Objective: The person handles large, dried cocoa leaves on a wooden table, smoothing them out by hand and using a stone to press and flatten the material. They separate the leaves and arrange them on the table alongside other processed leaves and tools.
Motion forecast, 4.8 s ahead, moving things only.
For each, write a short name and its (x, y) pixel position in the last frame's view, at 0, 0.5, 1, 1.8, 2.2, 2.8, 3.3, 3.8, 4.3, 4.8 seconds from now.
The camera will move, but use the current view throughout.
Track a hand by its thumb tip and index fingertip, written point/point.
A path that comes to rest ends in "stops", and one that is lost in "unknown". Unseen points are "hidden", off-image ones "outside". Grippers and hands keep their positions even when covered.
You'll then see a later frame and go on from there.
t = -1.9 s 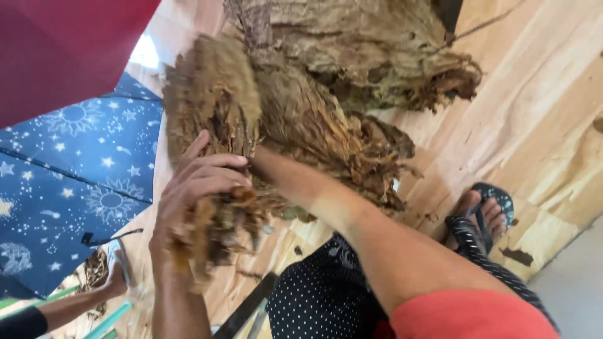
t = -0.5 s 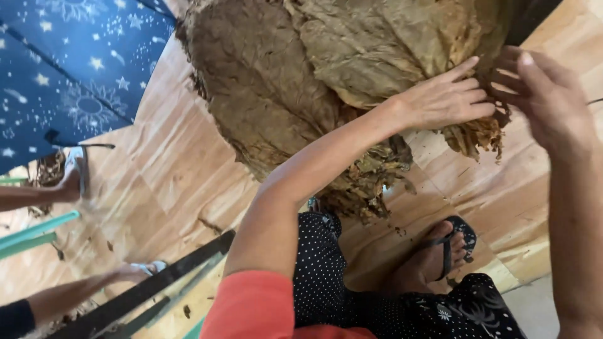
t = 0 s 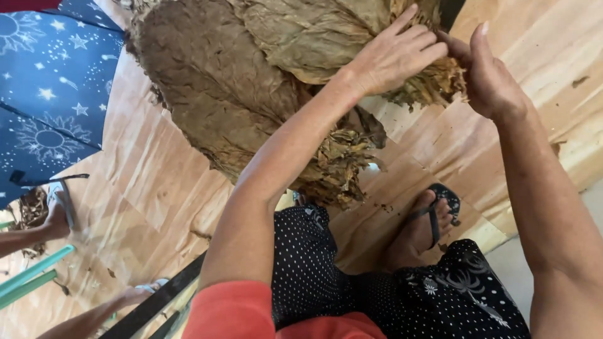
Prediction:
stack of flattened dried leaves: (339, 36) (344, 8) stops
left hand: (421, 53)/(439, 54) (283, 64)/(250, 21) (273, 108)/(238, 76) outside unknown
right hand: (478, 26)/(435, 35) (342, 58)/outside (317, 28)/outside (321, 33)/outside (319, 31)/outside (332, 68)/(319, 16) (340, 64)/(328, 11) (355, 66)/(355, 28) (268, 116)/(252, 93) (282, 125)/(272, 83)

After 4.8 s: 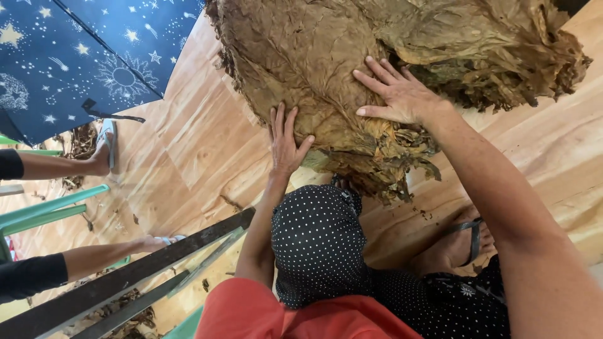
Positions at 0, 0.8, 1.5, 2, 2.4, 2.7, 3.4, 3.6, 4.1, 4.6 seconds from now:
left hand: (314, 136)/(296, 107) (246, 74)/(242, 80) (232, 67)/(230, 74) (242, 79)/(241, 87) (239, 79)/(232, 81) (298, 24)/outside (364, 46)/(346, 17) (367, 46)/(351, 16) (372, 40)/(354, 7) (407, 11)/outside
right hand: (357, 112)/(354, 70) (332, 144)/(321, 102) (338, 152)/(323, 116) (346, 157)/(326, 121) (354, 166)/(331, 131) (358, 162)/(338, 128) outside outside outside unknown

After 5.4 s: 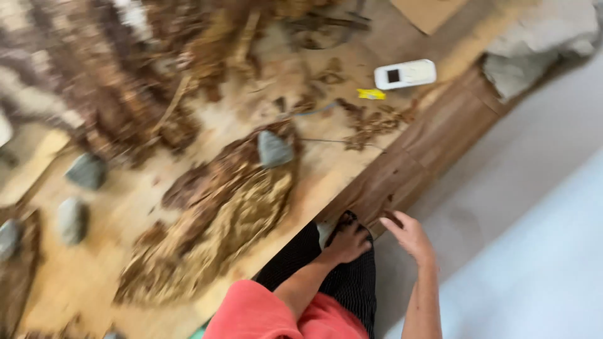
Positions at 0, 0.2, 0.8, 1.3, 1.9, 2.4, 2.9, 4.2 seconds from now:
large wrinkled two-tone brown leaf: (219, 215) (219, 215) (219, 215) (219, 215) (215, 213) (218, 215) (218, 217) (192, 217)
left hand: (376, 241)/(372, 229) (368, 294)/(367, 281) (193, 268)/(196, 257) (231, 246)/(235, 235) (230, 222)/(235, 218) (238, 228)/(251, 229) (256, 251)/(263, 249) (220, 275)/(224, 273)
right hand: (379, 215)/(390, 212) (367, 230)/(371, 221) (272, 191)/(296, 213) (262, 202)/(282, 196) (267, 210)/(284, 199) (226, 224)/(209, 210) (232, 239)/(208, 208) (121, 217)/(116, 215)

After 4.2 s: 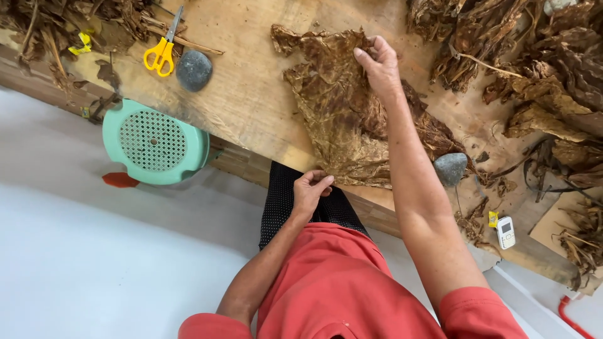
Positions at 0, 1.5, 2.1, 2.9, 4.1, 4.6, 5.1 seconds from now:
large wrinkled two-tone brown leaf: (356, 115) (368, 115) (375, 121) (375, 114) (383, 124) (378, 130) (384, 138)
left hand: (333, 177)/(329, 175) (283, 91)/(286, 102) (282, 90)/(290, 106) (267, 92)/(273, 100) (392, 74)/(391, 66) (398, 71)/(402, 55) (449, 139)/(460, 128)
right hand: (354, 52)/(360, 49) (371, 47)/(369, 39) (299, 46)/(301, 58) (343, 11)/(347, 13) (366, 177)/(370, 175) (410, 196)/(416, 195) (421, 191)/(420, 197)

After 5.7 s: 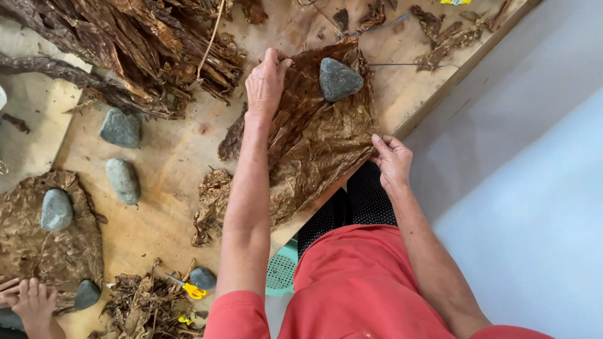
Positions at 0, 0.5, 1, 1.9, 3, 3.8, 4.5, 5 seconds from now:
large wrinkled two-tone brown leaf: (297, 139) (293, 145) (289, 143) (292, 154) (282, 158) (281, 165) (280, 166) (276, 169)
left hand: (289, 59)/(277, 61) (293, 86)/(273, 86) (241, 110)/(224, 122) (231, 110)/(210, 124) (218, 119)/(195, 131) (208, 176)/(202, 175) (205, 174)/(198, 173) (203, 165)/(193, 164)
right hand: (372, 138)/(376, 138) (361, 147)/(363, 144) (370, 150)/(373, 150) (367, 164)/(368, 173) (329, 200)/(332, 199) (314, 209)/(319, 200) (318, 209)/(323, 200) (315, 214)/(318, 209)

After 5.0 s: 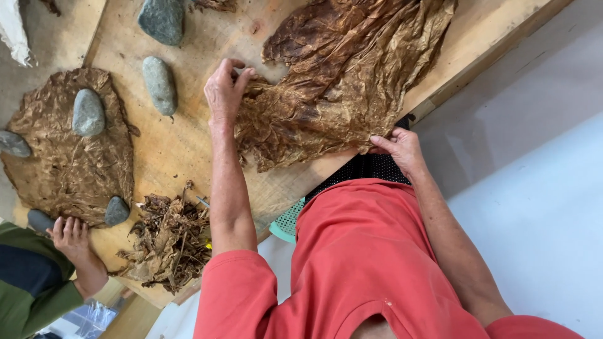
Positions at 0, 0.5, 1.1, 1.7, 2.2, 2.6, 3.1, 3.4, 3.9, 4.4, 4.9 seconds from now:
large wrinkled two-tone brown leaf: (334, 83) (334, 80) (333, 82) (326, 83) (338, 63) (355, 50) (342, 56) (335, 53) (337, 58) (344, 66) (337, 61)
triangular gray stone: outside outside outside outside outside outside outside outside (407, 58) (252, 128) hidden
left hand: (253, 69)/(242, 67) (245, 113)/(236, 117) (232, 102)/(227, 102) (229, 133)/(228, 140) (326, 124)/(306, 93) (359, 122)/(340, 82) outside outside (439, 61)/(393, 23) (273, 116)/(228, 120) unknown
right hand: (372, 140)/(375, 136) (344, 140)/(355, 129) (358, 154)/(366, 146) (341, 147)/(347, 97) (431, 39)/(443, 38) (454, 22)/(463, 27) (438, 31)/(443, 29) (455, 21)/(455, 24) (454, 20)/(458, 17) (463, 30)/(464, 13) (464, 4)/outside

